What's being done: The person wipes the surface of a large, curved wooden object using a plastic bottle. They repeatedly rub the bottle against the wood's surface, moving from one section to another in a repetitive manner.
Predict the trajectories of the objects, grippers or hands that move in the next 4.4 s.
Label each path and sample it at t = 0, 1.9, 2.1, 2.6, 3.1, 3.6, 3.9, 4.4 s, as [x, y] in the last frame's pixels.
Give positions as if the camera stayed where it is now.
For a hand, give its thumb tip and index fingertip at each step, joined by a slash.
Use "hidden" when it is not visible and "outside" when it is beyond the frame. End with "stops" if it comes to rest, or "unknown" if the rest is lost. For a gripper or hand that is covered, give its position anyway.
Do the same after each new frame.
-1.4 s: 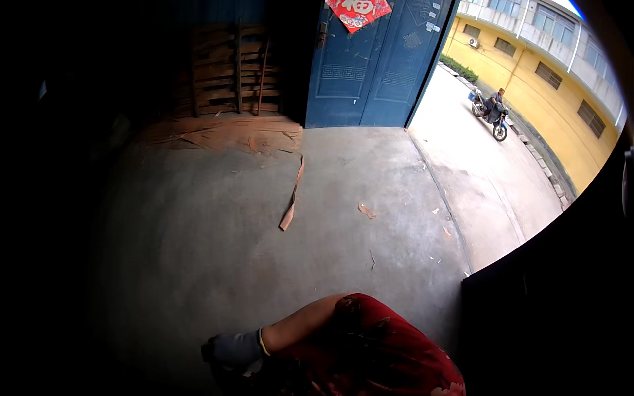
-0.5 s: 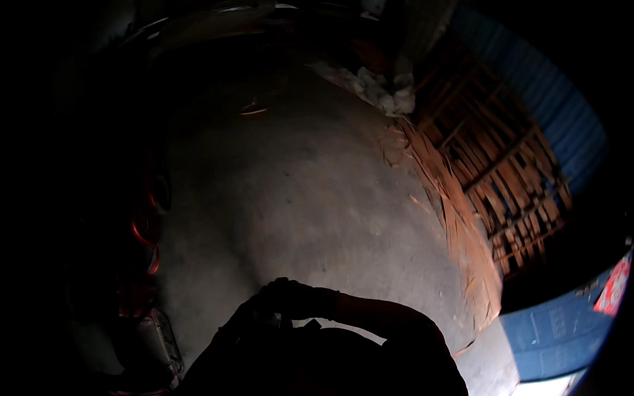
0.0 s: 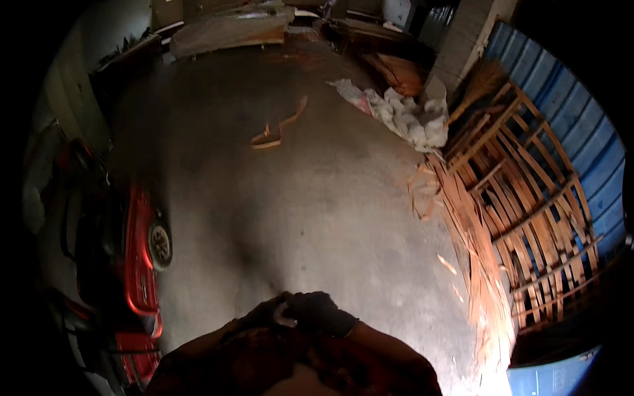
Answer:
clear plastic bottle with red label: [284, 315] [315, 76] [316, 67] [339, 68] [352, 64] [356, 61] [358, 59] [390, 54]
left hand: [296, 326]/[297, 302] [317, 78]/[315, 78] [319, 65]/[319, 67] [308, 65]/[308, 69] [299, 74]/[299, 76] [314, 71]/[314, 72] [339, 60]/[339, 61] [348, 64]/[348, 65]
right hand: [292, 313]/[289, 300] [314, 77]/[319, 75] [315, 70]/[318, 68] [336, 67]/[342, 69] [352, 63]/[353, 65] [355, 59]/[358, 62] [357, 57]/[360, 61] [391, 52]/[391, 54]

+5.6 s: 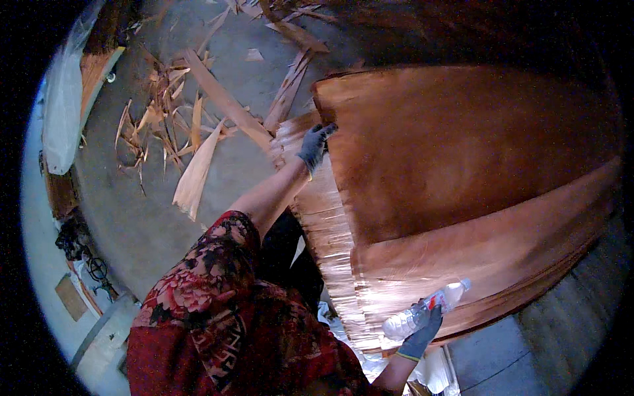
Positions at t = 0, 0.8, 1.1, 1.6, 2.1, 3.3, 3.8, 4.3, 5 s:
clear plastic bottle with red label: [426, 310] [402, 337] [384, 354] [379, 377] [397, 348] [432, 366] [366, 330] [498, 343] [445, 360]
bunch of thin wood veneer sheets: [451, 153] [542, 233] [501, 310] [451, 288] [498, 290] stops
left hand: [334, 126]/[335, 124] [405, 247]/[393, 243] [405, 338]/[427, 336] [373, 314]/[371, 312] [375, 225]/[381, 202] [379, 290]/[386, 266] [391, 310]/[398, 301] [359, 259]/[364, 244] [282, 226]/[288, 204]
right hand: [437, 308]/[433, 302] [409, 338]/[414, 327] [393, 357]/[399, 349] [386, 381]/[388, 369] [400, 352]/[406, 342] [432, 358]/[440, 357] [352, 340]/[365, 324] [494, 339]/[496, 338] [436, 357]/[454, 352]

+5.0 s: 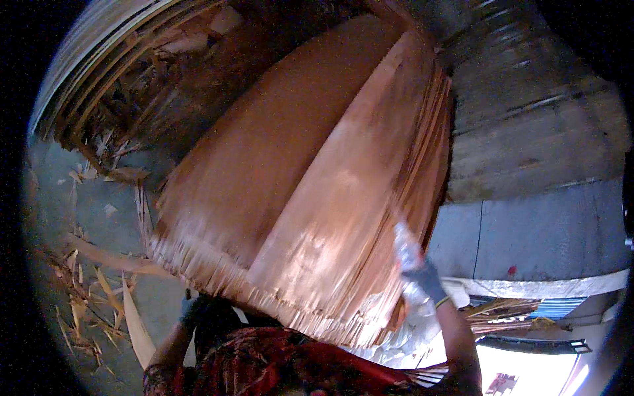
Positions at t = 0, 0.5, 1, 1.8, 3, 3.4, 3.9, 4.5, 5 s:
clear plastic bottle with red label: [412, 267] [368, 315] [350, 362] [341, 354] [338, 350] [336, 345] [338, 314] [333, 300] [329, 299]
bunch of thin wood veneer sheets: [342, 183] [342, 183] [342, 183] [342, 183] [342, 183] [353, 246] [366, 252] [349, 244] [350, 245]
left hand: [202, 300]/[194, 282] [277, 288]/[274, 259] [314, 314]/[321, 287] [332, 291]/[327, 268] [331, 291]/[332, 279] [333, 292]/[330, 290] [343, 297]/[351, 286] [340, 285]/[328, 260] [338, 280]/[333, 273]
right hand: [400, 273]/[412, 257] [362, 329]/[374, 313] [347, 372]/[353, 362] [334, 366]/[341, 355] [331, 362]/[337, 351] [330, 356]/[338, 345] [334, 320]/[340, 313] [327, 306]/[334, 298] [325, 307]/[328, 297]

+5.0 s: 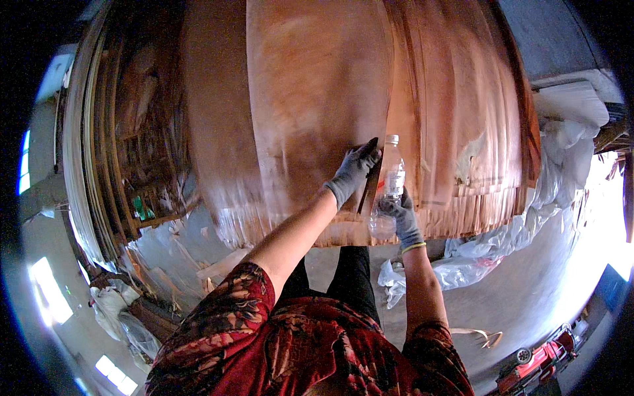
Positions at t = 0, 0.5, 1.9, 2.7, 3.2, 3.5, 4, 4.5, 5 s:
clear plastic bottle with red label: [389, 185] [395, 188] [401, 222] [362, 16] outside [403, 131] [276, 115] hidden hidden
bunch of thin wood veneer sheets: [319, 99] [321, 108] [193, 105] [187, 111] [247, 67] [261, 78] [277, 57] [329, 32] [300, 25]
left hand: [380, 152]/[378, 144] [382, 161]/[347, 138] [160, 184]/[163, 190] [188, 195]/[182, 193] [296, 192]/[272, 177] [290, 192]/[291, 187] [338, 209]/[338, 208] [423, 182]/[388, 169] [376, 201]/[349, 182]
right hand: [386, 201]/[390, 182] [396, 197]/[391, 190] [397, 237]/[403, 218] [387, 60]/outside [441, 12]/outside [403, 197]/[432, 110] [357, 117]/[253, 44] unknown

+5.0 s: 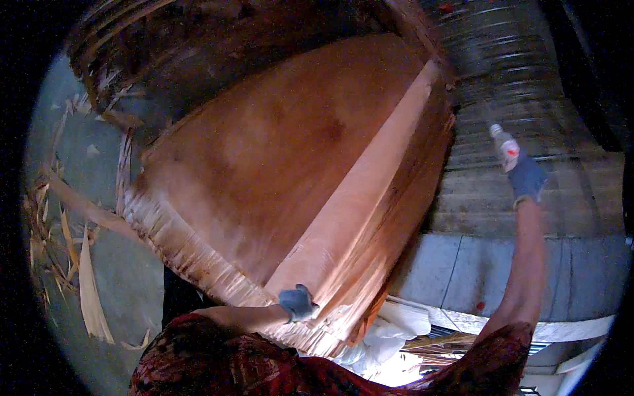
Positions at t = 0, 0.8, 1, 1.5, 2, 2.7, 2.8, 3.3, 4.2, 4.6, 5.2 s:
clear plastic bottle with red label: [509, 153] [460, 278] [371, 320] [386, 301] [295, 311] [293, 299] [294, 300] [280, 303] [303, 302] [388, 225] [277, 257]
bunch of thin wood veneer sheets: [362, 203] [351, 192] [334, 182] [327, 234] [327, 234] [348, 224] [349, 225] [342, 219] [306, 142] [261, 119] [356, 163]
left hand: [317, 306]/[296, 284] [244, 275]/[232, 261] [215, 272]/[206, 260] [264, 293]/[270, 271] [282, 285]/[291, 262] [334, 276]/[322, 269] [333, 276]/[322, 269] [320, 261]/[315, 262] [227, 119]/[215, 122] [174, 107]/[169, 111] [283, 250]/[281, 241]
right hand: [513, 159]/[520, 158] [451, 285]/[464, 279] [367, 332]/[381, 319] [382, 310]/[383, 304] [291, 319]/[300, 310] [289, 314]/[302, 308] [288, 314]/[301, 308] [278, 318]/[289, 308] [302, 313]/[304, 301] [388, 248]/[400, 238] [274, 282]/[293, 262]

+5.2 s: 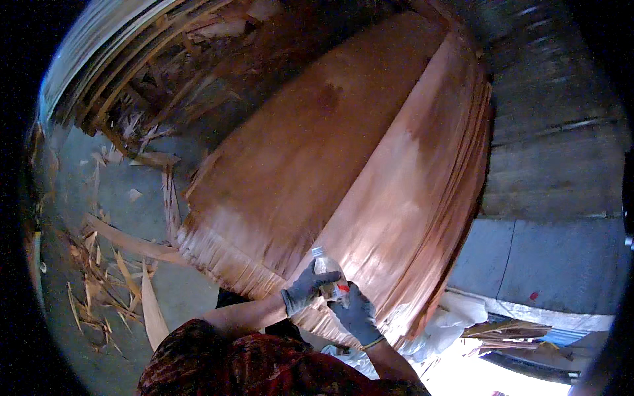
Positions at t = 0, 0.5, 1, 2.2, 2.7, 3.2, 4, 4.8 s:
clear plastic bottle with red label: [331, 279] [363, 282] [461, 282] [527, 155] [381, 237] [348, 244] [516, 192] [375, 315]
bunch of thin wood veneer sheets: [398, 198] [398, 198] [407, 221] [416, 217] [395, 195] [394, 187] [395, 177] [377, 240]
left hand: [335, 275]/[334, 265] [307, 267]/[290, 241] [327, 261]/[320, 251] [404, 300]/[380, 281] [379, 288]/[355, 269] [324, 277]/[308, 263] [289, 292]/[284, 284] [326, 304]/[328, 291]
right hand: [330, 303]/[347, 281] [380, 307]/[390, 281] [453, 298]/[473, 280] [521, 146]/[524, 143] [415, 229]/[401, 216] [381, 241]/[372, 216] [509, 202]/[522, 194] [369, 323]/[377, 317]

